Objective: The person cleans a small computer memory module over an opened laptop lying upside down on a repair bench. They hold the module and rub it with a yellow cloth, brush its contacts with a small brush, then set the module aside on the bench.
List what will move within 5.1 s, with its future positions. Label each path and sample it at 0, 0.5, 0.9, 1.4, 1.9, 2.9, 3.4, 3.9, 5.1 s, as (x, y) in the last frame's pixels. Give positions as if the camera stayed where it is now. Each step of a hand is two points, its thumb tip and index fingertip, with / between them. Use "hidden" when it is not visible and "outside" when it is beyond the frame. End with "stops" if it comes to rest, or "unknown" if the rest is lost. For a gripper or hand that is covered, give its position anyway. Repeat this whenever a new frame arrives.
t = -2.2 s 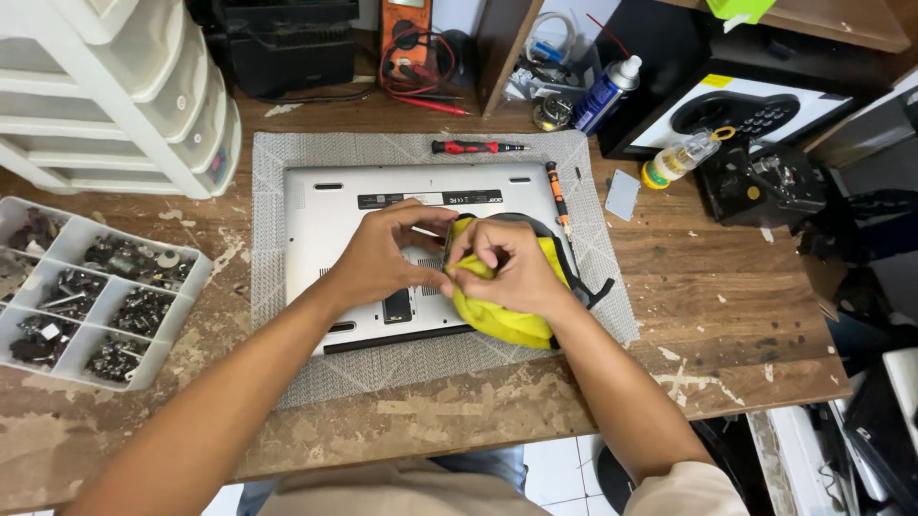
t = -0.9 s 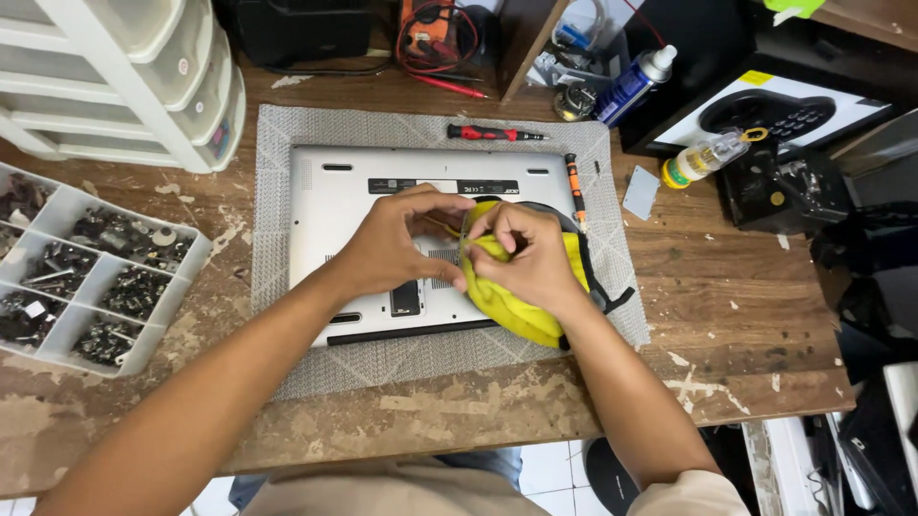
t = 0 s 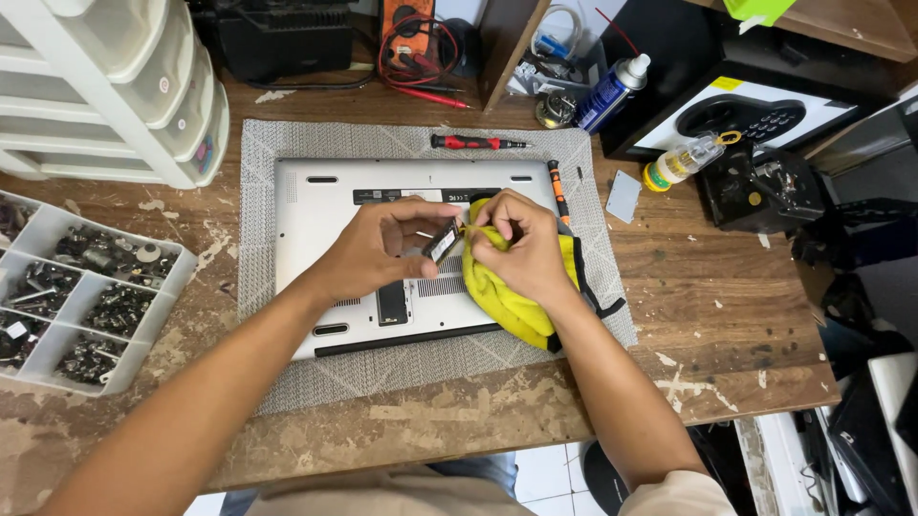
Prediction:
left hand: (441, 277)/(454, 212) (425, 249)/(447, 198) (436, 260)/(451, 192) (439, 289)/(450, 200) (441, 297)/(455, 204) (444, 302)/(457, 214) (446, 299)/(453, 212) (446, 295)/(450, 209) (444, 307)/(455, 217)
right hand: (474, 234)/(506, 242) (463, 244)/(478, 235) (453, 251)/(456, 230) (464, 247)/(464, 228) (466, 237)/(464, 227) (451, 255)/(474, 245) (445, 274)/(468, 270) (442, 273)/(468, 272) (451, 254)/(483, 256)

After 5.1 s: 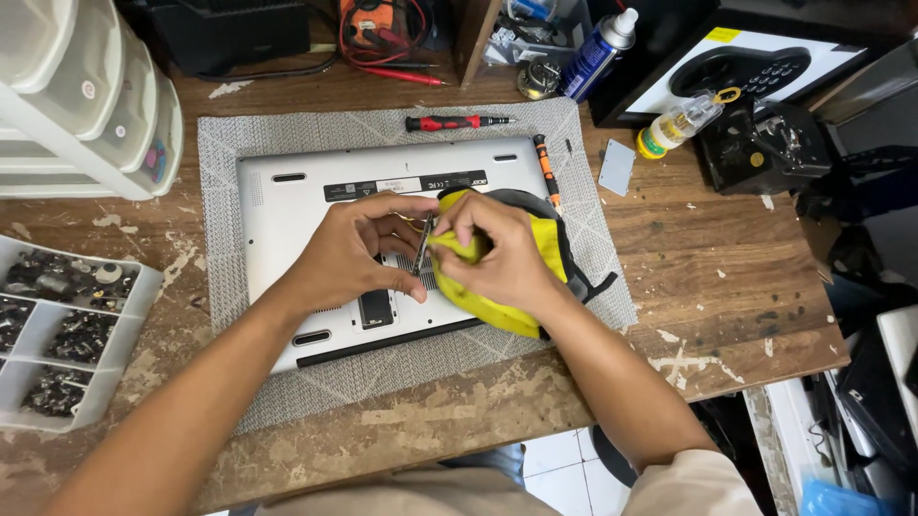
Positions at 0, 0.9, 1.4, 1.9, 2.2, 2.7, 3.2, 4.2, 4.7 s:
black memory module: (425, 245) (423, 244) (420, 241) (421, 243) (418, 236) (396, 218) (377, 204) (377, 205) (384, 207)
yellow cloth: (508, 272) (504, 274) (500, 275) (500, 275) (523, 286) (679, 253) (658, 232) stops
small yellow brush: hidden hidden hidden hidden (439, 246) (438, 246) (432, 244) (469, 205) (478, 211)
left hand: (429, 305)/(434, 207) (427, 301)/(432, 206) (429, 295)/(431, 200) (430, 296)/(431, 204) (420, 274)/(428, 201) (374, 196)/(423, 196) (340, 171)/(417, 190) (393, 232)/(406, 191) (408, 236)/(408, 190)
right hand: (432, 248)/(465, 248) (425, 266)/(461, 266) (426, 260)/(464, 261) (424, 267)/(463, 266) (465, 240)/(491, 246) (663, 180)/(685, 162) (424, 262)/(437, 236) (472, 208)/(475, 206) (482, 215)/(494, 216)

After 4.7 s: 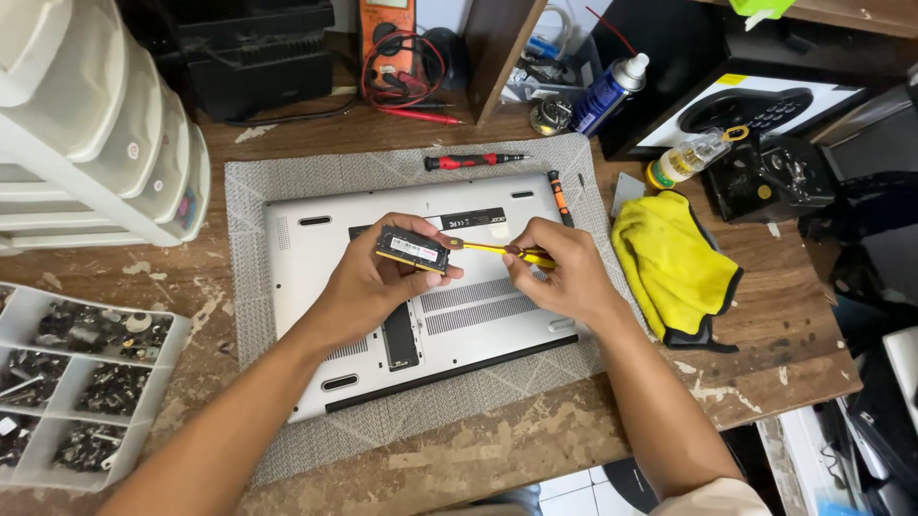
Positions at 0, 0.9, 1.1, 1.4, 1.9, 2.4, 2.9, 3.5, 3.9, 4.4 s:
black memory module: (413, 251) (435, 269) (440, 272) (426, 255) (412, 242) (433, 261) (442, 275) (435, 250) (415, 250) (427, 266)
small yellow brush: (502, 251) (479, 264) (480, 257) (496, 240) (502, 253) (484, 265) (479, 259) (505, 241) (500, 246) (485, 253)
left hand: (437, 279)/(436, 233) (450, 303)/(458, 234) (452, 305)/(466, 245) (446, 288)/(450, 232) (438, 269)/(425, 226) (447, 292)/(449, 247) (452, 307)/(461, 264) (418, 262)/(461, 259) (401, 234)/(437, 273) (430, 253)/(424, 312)
right hand: (505, 255)/(517, 256) (477, 271)/(486, 274) (481, 263)/(488, 263) (502, 247)/(498, 233) (502, 261)/(507, 260) (483, 270)/(483, 272) (484, 266)/(481, 263) (506, 245)/(504, 239) (501, 250)/(502, 246) (486, 261)/(489, 261)

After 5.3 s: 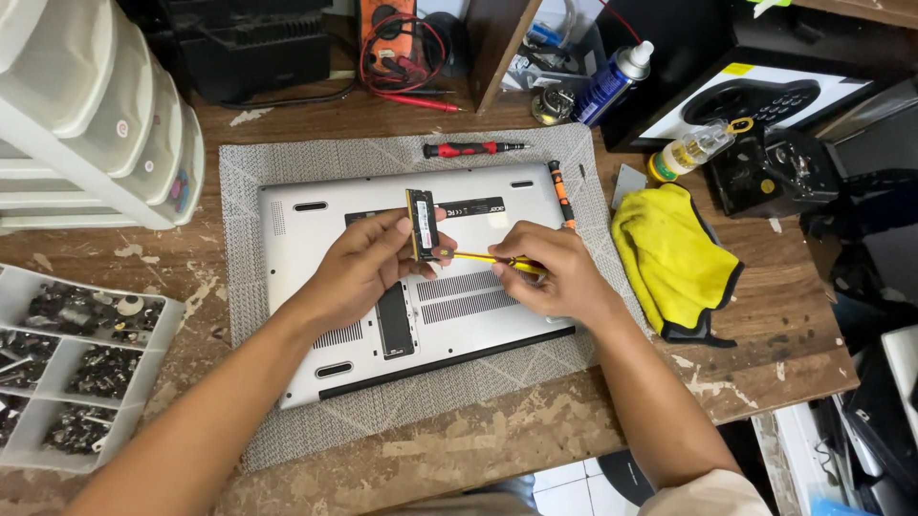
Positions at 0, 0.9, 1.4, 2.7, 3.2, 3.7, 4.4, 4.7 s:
black memory module: (422, 225) (424, 229) (416, 216) (440, 247) (445, 255) (437, 265) (436, 256) (433, 251)
small yellow brush: (491, 259) (477, 272) (497, 250) (467, 260) (505, 226) (501, 241) (494, 256) (489, 259)
left hand: (406, 224)/(443, 216) (409, 231)/(442, 223) (408, 227)/(422, 196) (435, 255)/(447, 227) (436, 254)/(466, 241) (428, 245)/(457, 269) (447, 288)/(448, 267) (453, 279)/(457, 259)
right hand: (492, 263)/(490, 260) (477, 279)/(480, 282) (499, 256)/(506, 258) (471, 267)/(474, 273) (516, 234)/(511, 231) (495, 248)/(489, 236) (461, 276)/(467, 242) (455, 276)/(469, 252)

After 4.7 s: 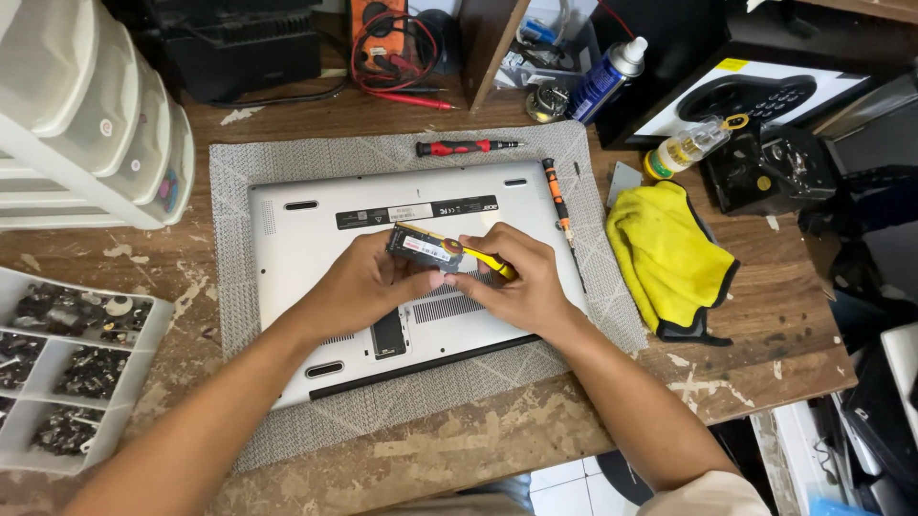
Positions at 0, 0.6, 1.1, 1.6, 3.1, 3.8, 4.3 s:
black memory module: (425, 249) (410, 243) (405, 240) (405, 241) (409, 248) (422, 263) (416, 255)
small yellow brush: (480, 258) (485, 249) (490, 235) (475, 254) (461, 244) (466, 252) (467, 244)
left hand: (444, 278)/(449, 258) (434, 266)/(444, 233) (430, 266)/(437, 233) (432, 268)/(438, 229) (418, 248)/(425, 243) (433, 267)/(437, 261) (424, 260)/(433, 254)
right hand: (447, 275)/(461, 251) (487, 240)/(467, 248) (487, 231)/(483, 238) (469, 247)/(464, 254) (461, 241)/(453, 245) (467, 251)/(455, 255) (466, 240)/(456, 243)

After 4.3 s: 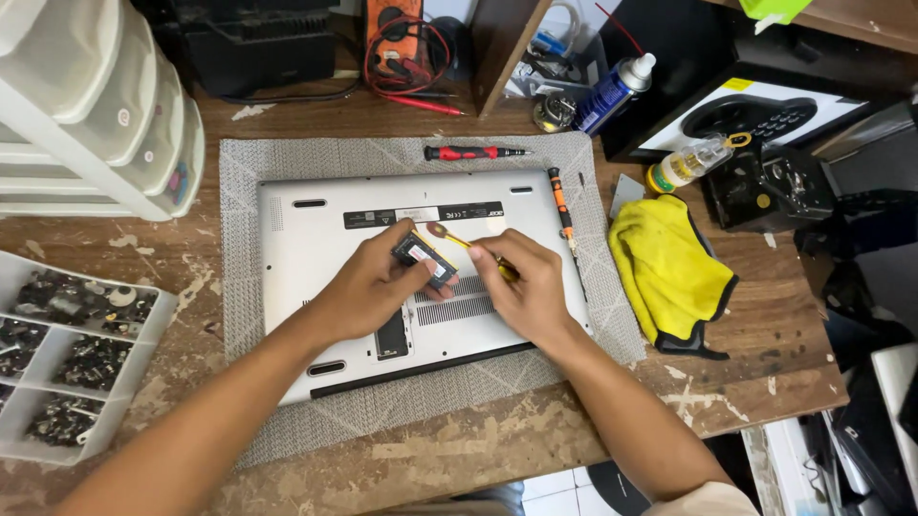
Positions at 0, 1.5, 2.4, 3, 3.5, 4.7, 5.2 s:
black memory module: (425, 258) (401, 234) (422, 260) (445, 268) (435, 266) (423, 251) (421, 266)
small yellow brush: (475, 249) (484, 255) (462, 204) (477, 228) (488, 235) (489, 238) (507, 233)
left hand: (432, 263)/(440, 257) (414, 241)/(414, 237) (429, 277)/(433, 238) (449, 312)/(446, 217) (441, 306)/(441, 232) (424, 252)/(445, 241) (436, 269)/(440, 269)
right hand: (474, 245)/(464, 248) (479, 244)/(474, 256) (441, 238)/(446, 227) (462, 254)/(469, 216) (495, 225)/(486, 261) (480, 236)/(487, 240) (511, 223)/(509, 231)

